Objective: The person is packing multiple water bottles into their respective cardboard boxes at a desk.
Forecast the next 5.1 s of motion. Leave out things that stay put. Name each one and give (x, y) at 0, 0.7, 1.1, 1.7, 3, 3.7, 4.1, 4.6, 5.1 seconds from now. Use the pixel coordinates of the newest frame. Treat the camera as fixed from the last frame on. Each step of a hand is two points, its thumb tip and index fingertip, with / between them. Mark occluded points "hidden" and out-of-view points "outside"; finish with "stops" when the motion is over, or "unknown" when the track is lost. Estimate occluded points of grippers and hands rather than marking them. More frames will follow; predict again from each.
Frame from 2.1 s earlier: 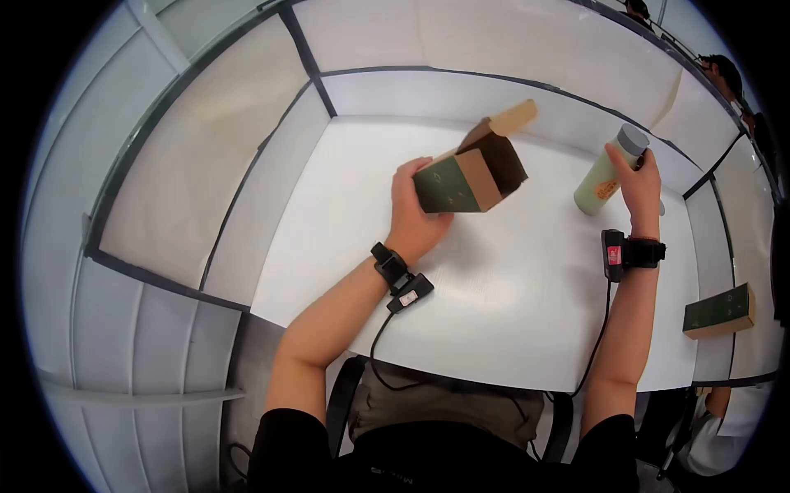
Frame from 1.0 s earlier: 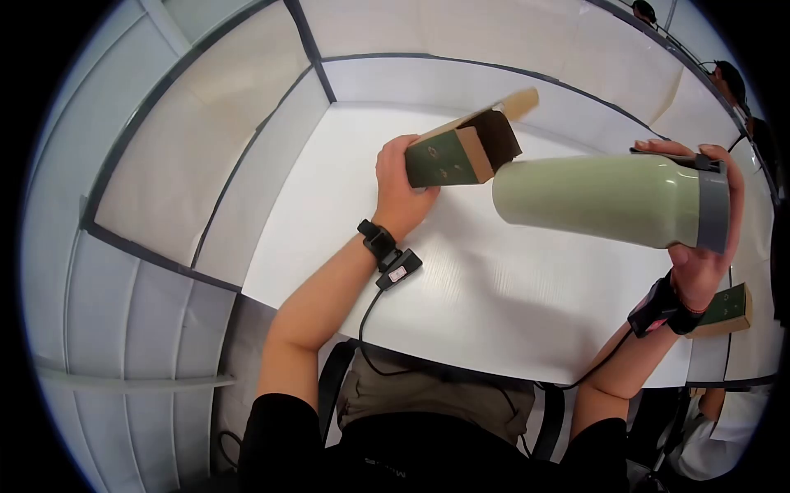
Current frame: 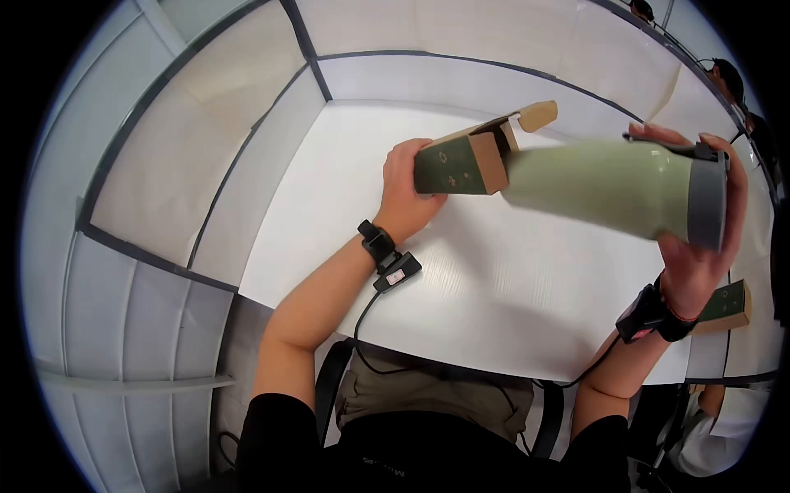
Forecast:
green and brown cardboard box: (463, 164) (464, 173) (456, 183) (456, 184) (479, 176) (531, 189) (516, 182) (510, 196) (517, 167)
green bottle with grey cap: (615, 187) (590, 171) (516, 166) (507, 169) (483, 126) hidden hidden hidden hidden
left hand: (442, 186)/(431, 145) (451, 194)/(444, 152) (459, 205)/(451, 158) (460, 206)/(450, 158) (478, 222)/(453, 154) (539, 178)/(532, 133) (519, 168)/(524, 117) (521, 179)/(537, 136) (528, 200)/(490, 105)
right hand: (651, 238)/(698, 123) (626, 221)/(676, 106) (510, 203)/(553, 113) (503, 204)/(530, 122) (506, 168)/(517, 108) (580, 144)/(583, 133) (549, 159)/(539, 134) (542, 176)/(530, 154) (501, 170)/(512, 117)

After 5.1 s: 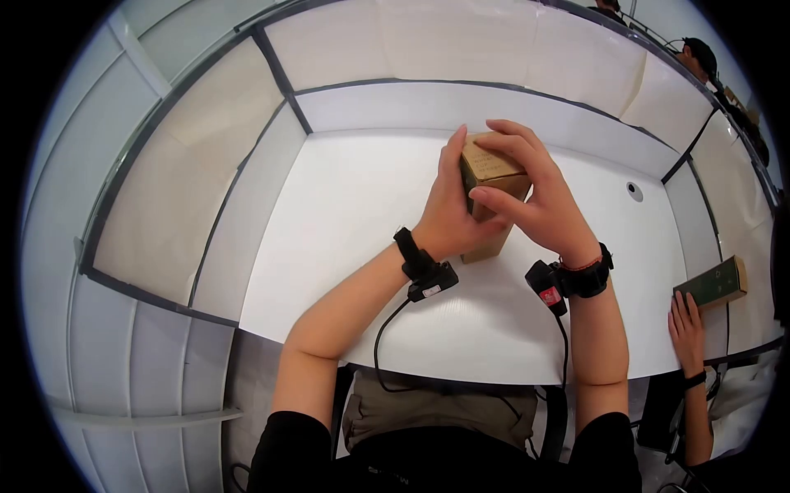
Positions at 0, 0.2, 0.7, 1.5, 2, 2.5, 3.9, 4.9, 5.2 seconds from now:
green and brown cardboard box: (491, 191) (497, 181) (497, 181) (693, 293) (706, 301) stops
pink bottle with grey cap: hidden hidden hidden hidden hidden hidden (593, 282) (462, 299) (454, 322)
brown and green printed cardboard box: hidden hidden hidden hidden hidden hidden (623, 281) (550, 193) (547, 195)
left hand: (508, 217)/(463, 130) (507, 220)/(463, 147) (486, 241)/(486, 201) (441, 211)/(441, 202) (441, 211)/(442, 202) (441, 210)/(442, 201) (444, 210)/(444, 201) (462, 226)/(462, 204) (465, 250)/(458, 256)
right hand: (478, 195)/(484, 141) (480, 180)/(505, 129) (478, 237)/(493, 191) (661, 315)/(675, 298) (677, 320)/(690, 306) (676, 330)/(690, 325) (655, 324)/(645, 309) (573, 216)/(575, 205) (569, 216)/(569, 209)

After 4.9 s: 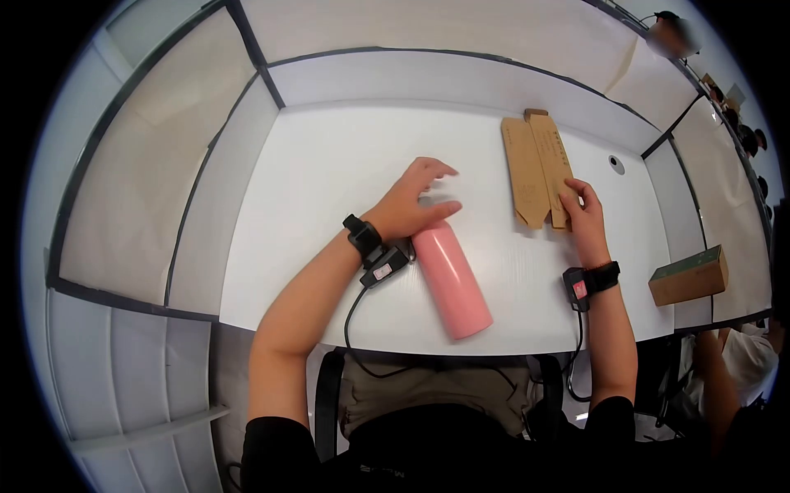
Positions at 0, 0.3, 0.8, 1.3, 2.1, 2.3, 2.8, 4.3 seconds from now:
pink bottle with grey cap: (449, 277) (441, 301) (394, 136) (368, 118) (378, 128) stops
brown and green printed cardboard box: (537, 170) (533, 172) (535, 175) (496, 184) (443, 180) (456, 179) (486, 171) (477, 170)
left hand: (454, 203)/(452, 180) (456, 227)/(448, 234) (354, 134)/(348, 141) (362, 135)/(337, 128) (441, 174)/(442, 162) (452, 168)/(430, 153) (467, 197)/(458, 153) (459, 204)/(464, 160)
right hand: (563, 194)/(564, 183) (558, 193)/(558, 186) (561, 198)/(561, 189) (545, 209)/(542, 187) (480, 216)/(473, 175) (462, 243)/(452, 198) (499, 191)/(492, 174) (480, 228)/(490, 173)

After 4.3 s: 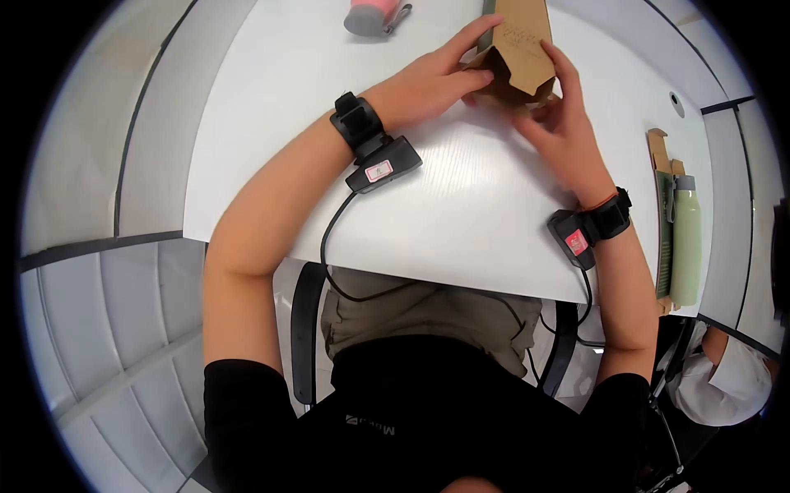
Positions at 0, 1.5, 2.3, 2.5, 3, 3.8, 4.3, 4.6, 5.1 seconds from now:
pink bottle with grey cap: (373, 10) (373, 10) (373, 10) (373, 10) (373, 10) (373, 10) outside outside outside
brown and green printed cardboard box: (516, 43) (525, 25) (522, 11) (525, 9) (530, 5) outside (605, 12) (594, 3) hidden
left hand: (489, 76)/(498, 23) (492, 95)/(503, 28) (498, 97)/(512, 33) (494, 100)/(511, 36) (496, 98)/(514, 33) (478, 90)/(516, 46) (381, 10)/outside (382, 13)/outside outside
right hand: (516, 115)/(537, 46) (532, 103)/(545, 49) (537, 93)/(545, 48) (540, 94)/(547, 49) (544, 93)/(549, 48) (531, 89)/(547, 50) (544, 90)/(567, 57) (536, 93)/(564, 51) (654, 85)/(676, 74)

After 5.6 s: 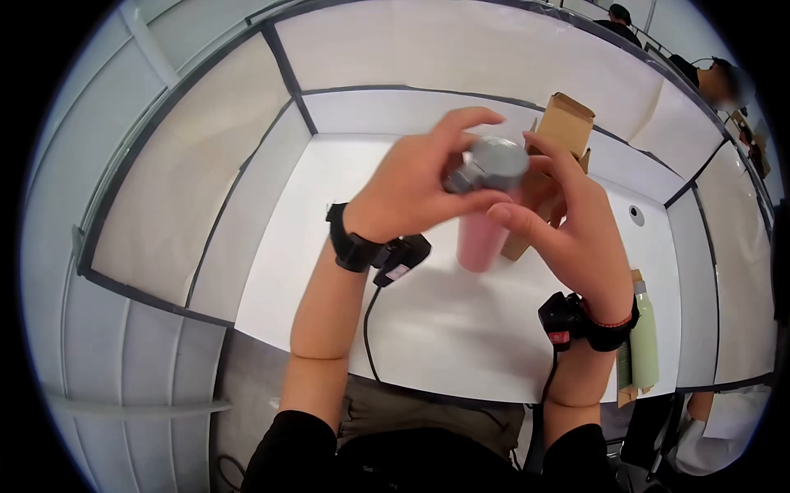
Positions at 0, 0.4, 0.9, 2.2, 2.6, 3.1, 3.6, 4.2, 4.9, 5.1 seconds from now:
pink bottle with grey cap: (486, 210) (516, 208) (510, 211) (622, 241) (624, 202) (615, 194) (582, 203) (554, 206) (565, 211) (555, 211)
brown and green printed cardboard box: (552, 166) (552, 166) (552, 166) (497, 182) (498, 196) (515, 195) (506, 227) (503, 251) (516, 262) (512, 261)
left hand: (493, 201)/(491, 118) (498, 232)/(530, 162) (503, 257)/(524, 165) (464, 219)/(474, 160) (460, 234)/(474, 170) (475, 232)/(490, 166) (492, 251)/(516, 185) (518, 246)/(532, 161) (530, 227)/(534, 170) (512, 224)/(535, 167)
right hand: (497, 211)/(527, 145) (497, 215)/(515, 196) (498, 227)/(504, 195) (696, 296)/(710, 206) (688, 242)/(701, 185) (678, 201)/(675, 164) (624, 191)/(633, 158) (562, 205)/(563, 176) (577, 215)/(581, 166) (547, 232)/(555, 182)

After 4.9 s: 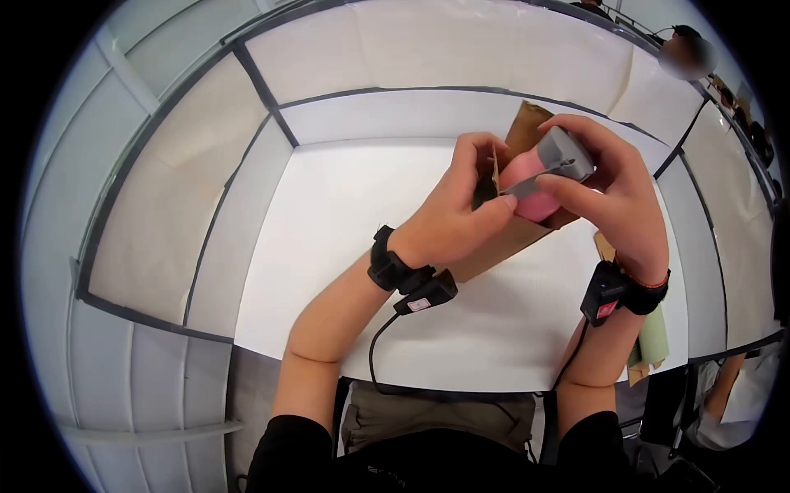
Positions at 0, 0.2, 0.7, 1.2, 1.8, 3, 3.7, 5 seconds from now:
pink bottle with grey cap: (536, 179) (524, 179) (522, 176) (526, 183) (519, 180) hidden hidden hidden
brown and green printed cardboard box: (494, 240) (488, 239) (489, 240) (496, 237) (496, 221) (483, 223) (483, 226) (471, 204)
left hand: (506, 203)/(503, 146) (486, 202)/(504, 143) (515, 184)/(504, 155) (513, 193)/(511, 145) (515, 187)/(514, 148) (496, 175)/(508, 161) (506, 211)/(517, 193) (470, 266)/(462, 212)
right hand: (549, 182)/(549, 132) (520, 204)/(524, 153) (514, 209)/(518, 157) (533, 207)/(521, 168) (565, 139)/(570, 155) (516, 183)/(541, 185) (520, 189)/(536, 206) (453, 259)/(462, 215)

